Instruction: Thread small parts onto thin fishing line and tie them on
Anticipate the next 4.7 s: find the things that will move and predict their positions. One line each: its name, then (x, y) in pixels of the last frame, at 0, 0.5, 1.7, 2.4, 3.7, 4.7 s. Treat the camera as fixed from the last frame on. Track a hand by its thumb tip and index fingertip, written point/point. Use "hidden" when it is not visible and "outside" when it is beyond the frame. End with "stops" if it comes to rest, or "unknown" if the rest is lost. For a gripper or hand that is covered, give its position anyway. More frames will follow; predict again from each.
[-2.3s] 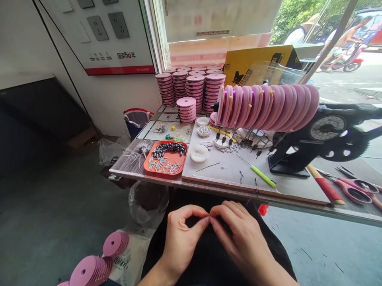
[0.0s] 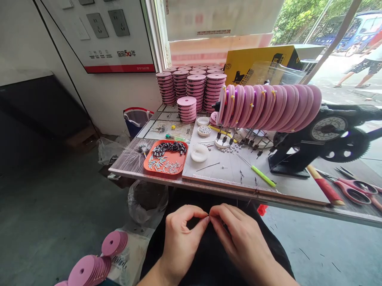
thin fishing line: (209, 217) (208, 217) (214, 212) (213, 216) (211, 217) (218, 201)
left hand: (208, 216)/(210, 222) (208, 217)/(210, 222) (217, 226)/(217, 214) (215, 220)/(217, 222) (208, 223)/(217, 215) (217, 202)/(218, 202)
right hand: (216, 213)/(211, 222) (216, 213)/(209, 220) (216, 211)/(216, 221) (216, 213)/(216, 223) (213, 219)/(212, 231) (225, 165)/(221, 171)

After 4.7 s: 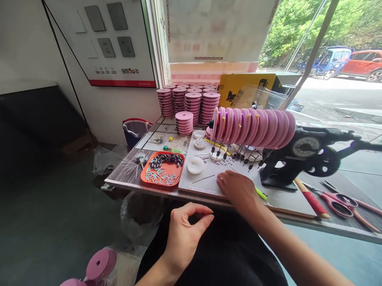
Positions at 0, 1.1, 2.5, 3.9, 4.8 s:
thin fishing line: (214, 214) (213, 219) (209, 212) (208, 212) (200, 220)
left hand: (213, 215)/(213, 215) (213, 220)/(212, 225) (210, 212)/(208, 218) (208, 213)/(208, 227) (198, 216)/(199, 232)
right hand: (221, 178)/(217, 183) (215, 219)/(214, 221) (228, 184)/(224, 189) (215, 213)/(210, 221) (207, 221)/(203, 224)

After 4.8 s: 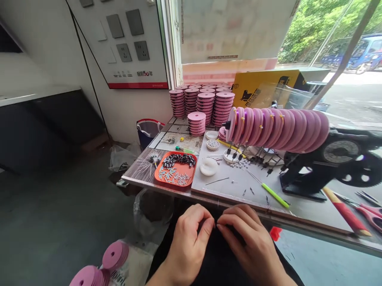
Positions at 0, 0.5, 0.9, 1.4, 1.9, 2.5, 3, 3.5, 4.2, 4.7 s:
thin fishing line: (216, 222) (218, 217) (219, 217) (218, 218) (220, 219) (218, 220) (217, 215) (211, 194) (215, 193) (229, 194)
left hand: (214, 218)/(214, 233) (180, 169)/(186, 171) (184, 171)/(187, 175) (185, 171)/(188, 174) (213, 215)/(200, 209) (218, 219)/(201, 211) (209, 221)/(214, 217) (206, 218)/(209, 194) (200, 219)/(207, 192) (200, 213)/(208, 188)
right hand: (223, 223)/(219, 226) (221, 221)/(220, 225) (223, 220)/(221, 225) (224, 218)/(221, 226) (226, 219)/(225, 228) (223, 219)/(221, 228) (222, 210)/(220, 218) (216, 192)/(216, 199) (222, 191)/(224, 200) (257, 197)/(261, 208)

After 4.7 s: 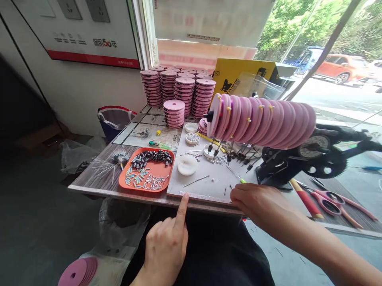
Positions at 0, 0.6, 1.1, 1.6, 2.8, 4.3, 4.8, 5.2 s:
thin fishing line: (209, 198) (209, 196) (208, 195) (216, 212) (215, 213) (215, 218) (218, 215) (219, 201)
left hand: (177, 224)/(186, 195) (177, 219)/(186, 193) (181, 221)/(186, 193) (215, 215)/(211, 211) (216, 214)/(205, 199) (220, 223)/(216, 237) (225, 222)/(222, 216) (222, 223)/(219, 230)
right hand: (237, 198)/(241, 210) (245, 199)/(243, 207) (243, 197)/(244, 210) (218, 216)/(218, 224) (218, 214)/(221, 229) (218, 224)/(219, 230) (221, 218)/(219, 221) (219, 217)/(217, 222)

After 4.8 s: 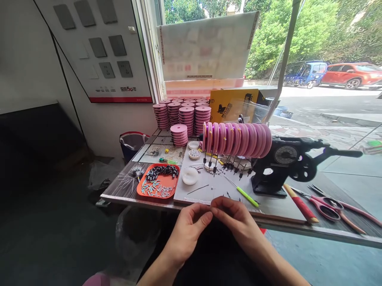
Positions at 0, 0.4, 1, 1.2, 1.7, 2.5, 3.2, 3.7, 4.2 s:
thin fishing line: (211, 208) (212, 199) (206, 211) (207, 211) (206, 211) (207, 213) (230, 208) (231, 225) (240, 232)
left hand: (216, 212)/(216, 211) (213, 213)/(212, 221) (209, 213)/(209, 219) (211, 212)/(212, 225) (209, 213)/(209, 221) (211, 218)/(214, 225) (210, 222)/(206, 218) (223, 223)/(219, 219) (245, 229)/(242, 232)
right hand: (211, 208)/(213, 214) (211, 209)/(212, 216) (208, 209)/(205, 214) (206, 209)/(209, 217) (210, 206)/(205, 212) (207, 212)/(209, 220) (251, 199)/(247, 200) (241, 225)/(241, 235) (238, 249)/(231, 258)

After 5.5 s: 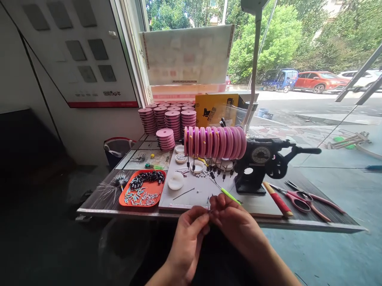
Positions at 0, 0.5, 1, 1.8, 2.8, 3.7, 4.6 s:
thin fishing line: (209, 209) (219, 224) (201, 200) (230, 226) (211, 207) (227, 226) (228, 229)
left hand: (211, 215)/(212, 216) (219, 224)/(219, 232) (205, 218)/(214, 220) (229, 229)/(224, 227) (213, 222)/(225, 224) (225, 226)/(230, 233) (226, 229)/(222, 226)
right hand: (222, 216)/(223, 207) (226, 228)/(223, 237) (206, 202)/(205, 206) (239, 246)/(227, 244) (210, 201)/(208, 207) (234, 249)/(231, 263) (240, 247)/(230, 246)

